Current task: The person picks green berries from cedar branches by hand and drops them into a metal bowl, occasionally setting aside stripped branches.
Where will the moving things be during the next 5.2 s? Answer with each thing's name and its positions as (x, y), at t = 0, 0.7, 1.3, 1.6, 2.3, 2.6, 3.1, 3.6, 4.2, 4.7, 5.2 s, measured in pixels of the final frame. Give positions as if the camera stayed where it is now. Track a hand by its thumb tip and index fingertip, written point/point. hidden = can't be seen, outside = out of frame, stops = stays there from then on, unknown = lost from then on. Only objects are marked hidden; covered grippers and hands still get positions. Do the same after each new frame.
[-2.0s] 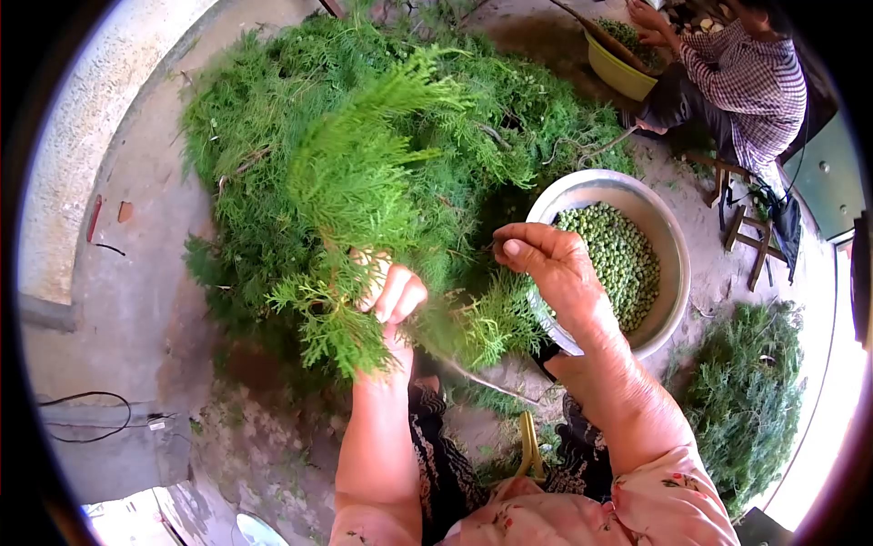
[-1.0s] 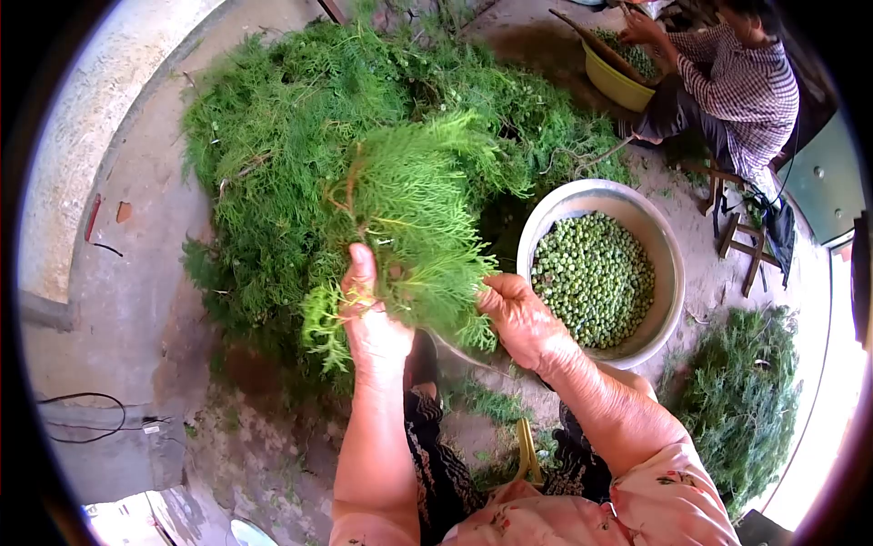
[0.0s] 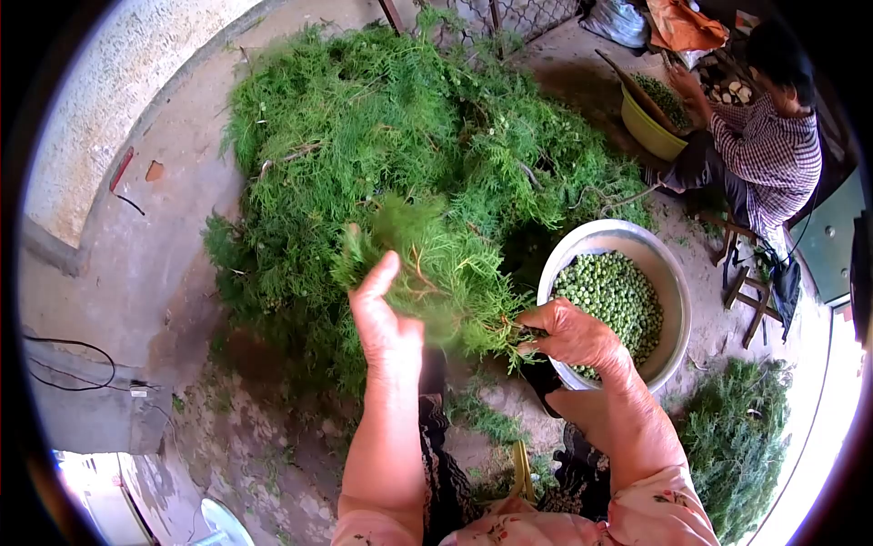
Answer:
leafy cedar branch with pale stem: (436, 280) (469, 267) (594, 235) (753, 376) (737, 416) (737, 416) (737, 416) (737, 416) (737, 416) (737, 416) hidden
handful of green cedar berries: hidden hidden hidden hidden hidden hidden hidden hidden hidden (425, 271) (353, 295)
left hand: (391, 251)/(370, 230) (350, 261)/(346, 252) (354, 291)/(354, 285) (359, 322)/(360, 314) (309, 483)/(307, 466) (291, 497)/(285, 481) (284, 498)/(278, 485) (354, 385)/(358, 368) (452, 338)/(457, 325) (450, 337)/(455, 326) (335, 294)/(334, 285)
right hand: (518, 350)/(514, 326) (540, 284)/(525, 284) (660, 300)/(652, 290) (773, 408)/(771, 404) (630, 404)/(625, 391) (590, 406)/(584, 393) (514, 360)/(507, 346) (493, 333)/(489, 328) (421, 272)/(417, 256) (427, 277)/(427, 268) (367, 309)/(366, 297)

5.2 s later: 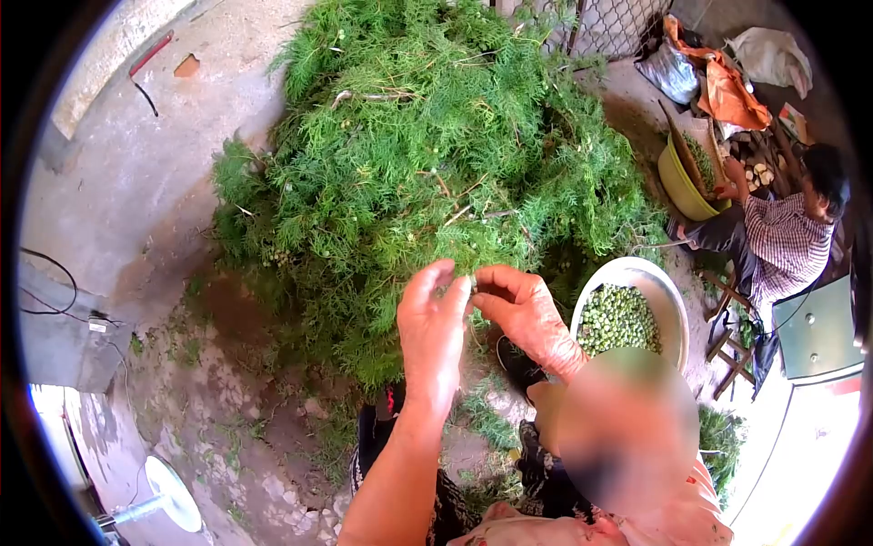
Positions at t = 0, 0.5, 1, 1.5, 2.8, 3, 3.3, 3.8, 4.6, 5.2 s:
thin cedar sprig with orange stem: hidden hidden hidden hidden hidden hidden (381, 258) (359, 287) (468, 181) (567, 201)
forked cedar branch with thick brown stem: hidden hidden hidden hidden hidden hidden (376, 294) (373, 318) (415, 288) (454, 296)
handful of green cedar berries: (471, 281) (470, 308) (305, 288) (253, 324) (300, 301) (300, 302) (297, 305) (288, 312) hidden hidden
left hand: (464, 277)/(453, 263) (458, 291)/(466, 287) (268, 267)/(292, 261) (216, 295)/(229, 291) (272, 267)/(283, 263) (270, 268)/(282, 264) (267, 270)/(279, 267) (256, 275)/(267, 272) (292, 273)/(304, 273) (361, 280)/(360, 273)
right hand: (478, 300)/(474, 285) (481, 313)/(472, 315) (471, 426)/(464, 417) (450, 325)/(448, 316) (426, 277)/(418, 261) (431, 280)/(424, 270) (423, 255)/(417, 246) (406, 296)/(404, 286) (458, 249)/(482, 231) (567, 222)/(536, 239)

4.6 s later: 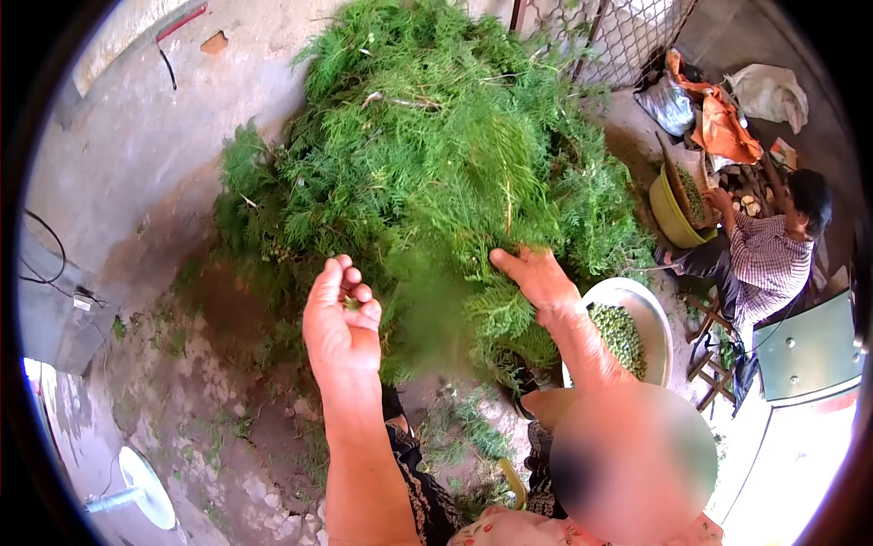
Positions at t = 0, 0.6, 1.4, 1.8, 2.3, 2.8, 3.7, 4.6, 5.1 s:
thin cedar sprig with orange stem: (502, 191) (587, 217) (573, 196) (574, 193) (461, 236) (463, 228) (467, 212) (446, 238) (452, 237)
forked cedar branch with thick brown stem: (443, 287) (482, 296) (492, 278) (416, 246) (408, 232) (401, 221) hidden hidden hidden
left hand: (329, 260)/(340, 261) (403, 272)/(400, 265) (483, 315)/(476, 304) (414, 276)/(398, 256) (417, 262)/(404, 253) (425, 255)/(408, 251) (474, 274)/(472, 253) (489, 285)/(482, 265) (502, 284)/(491, 270)
right hand: (492, 251)/(507, 239) (587, 235)/(557, 250) (568, 230)/(537, 236) (573, 225)/(555, 230) (499, 243)/(483, 241) (474, 309)/(476, 262) (506, 279)/(492, 264) (498, 287)/(488, 282) (501, 284)/(492, 283)

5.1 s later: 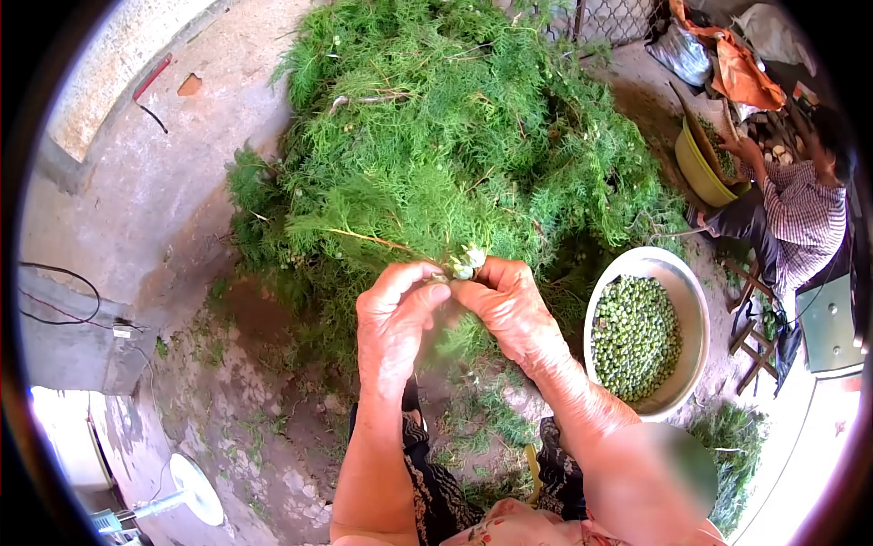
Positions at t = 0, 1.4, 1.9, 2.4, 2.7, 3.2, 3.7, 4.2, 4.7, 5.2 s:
thin cedar sprig with orange stem: (396, 240) (432, 250) (433, 253) (434, 253) (434, 251) (436, 256) (407, 210) (396, 226) (398, 233) (449, 202)
left hand: (447, 285)/(438, 270) (450, 290)/(439, 273) (437, 282)/(431, 278) (439, 284)/(433, 279) (390, 265)/(408, 266) (428, 273)/(429, 276) (366, 267)/(380, 268) (461, 285)/(447, 264) (464, 287)/(455, 266) (429, 281)/(431, 266)
right hand: (454, 283)/(448, 282) (453, 304)/(457, 305) (449, 294)/(438, 299) (458, 293)/(456, 303) (452, 286)/(451, 298) (455, 291)/(448, 297) (504, 234)/(482, 238) (476, 252)/(456, 248) (470, 258)/(453, 252) (503, 236)/(485, 230)

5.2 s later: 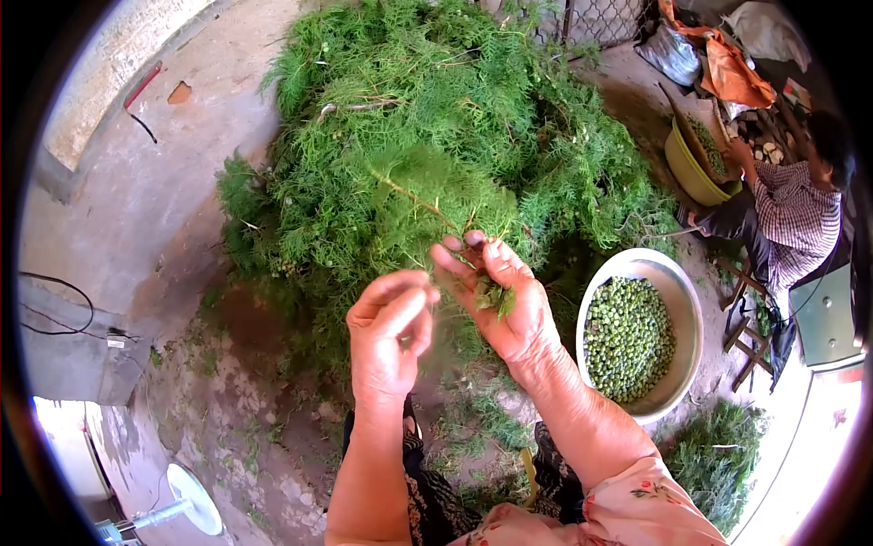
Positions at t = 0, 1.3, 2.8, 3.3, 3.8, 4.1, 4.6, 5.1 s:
thin cedar sprig with orange stem: (436, 212) (501, 248) (505, 205) (502, 211) (502, 206) (496, 213) (468, 201) (483, 242)
small bunch of green cedar berries: hidden hidden hidden (524, 302) (518, 306) (485, 300) (425, 294) (420, 296)
left hand: (418, 291)/(420, 276) (502, 263)/(534, 264) (518, 301)/(511, 300) (513, 307)/(510, 296) (509, 311)/(514, 299) (469, 287)/(489, 282) (409, 284)/(423, 275) (401, 287)/(416, 280)
right hand: (492, 244)/(473, 238) (490, 265)/(479, 261) (524, 262)/(518, 259) (535, 251)/(522, 250) (534, 252)/(524, 248) (534, 254)/(538, 263) (515, 269)/(522, 269) (521, 269)/(512, 260)

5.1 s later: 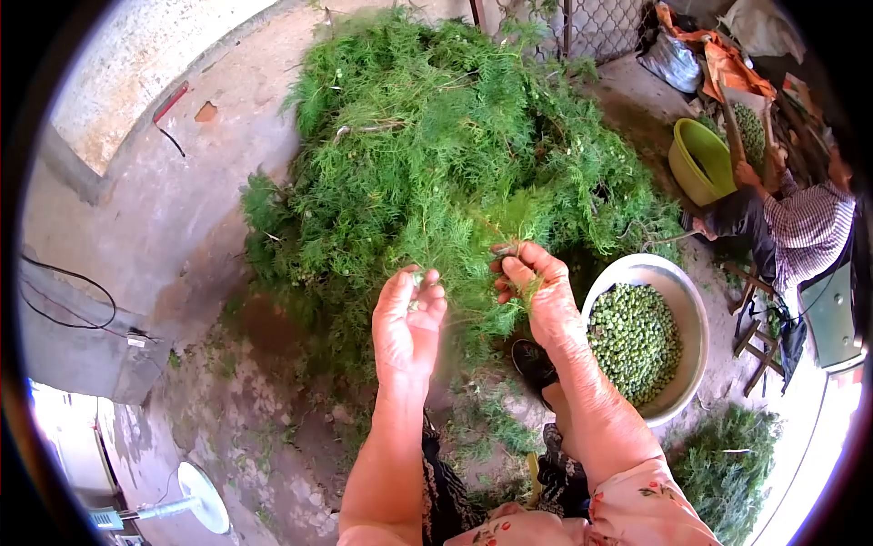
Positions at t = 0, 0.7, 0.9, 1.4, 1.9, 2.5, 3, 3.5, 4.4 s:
thin cedar sprig with orange stem: (471, 239) (484, 250) (516, 251) (713, 341) hidden hidden hidden hidden hidden
small bunch of green cedar berries: (416, 284) (429, 296) (432, 299) (387, 304) (349, 314) (330, 336) (328, 333) (329, 337) (343, 338)
left hand: (400, 275)/(413, 271) (435, 283)/(443, 281) (420, 279)/(433, 275) (364, 281)/(383, 279) (329, 294)/(344, 290) (311, 317)/(326, 310) (312, 323)/(325, 312) (314, 326)/(326, 316) (325, 323)/(337, 315)
right hand: (503, 261)/(496, 254) (483, 279)/(482, 275) (520, 282)/(518, 278) (723, 363)/(723, 361) (669, 333)/(667, 337) (480, 387)/(480, 378) (468, 388)/(470, 378) (486, 373)/(487, 369) (475, 400)/(475, 398)

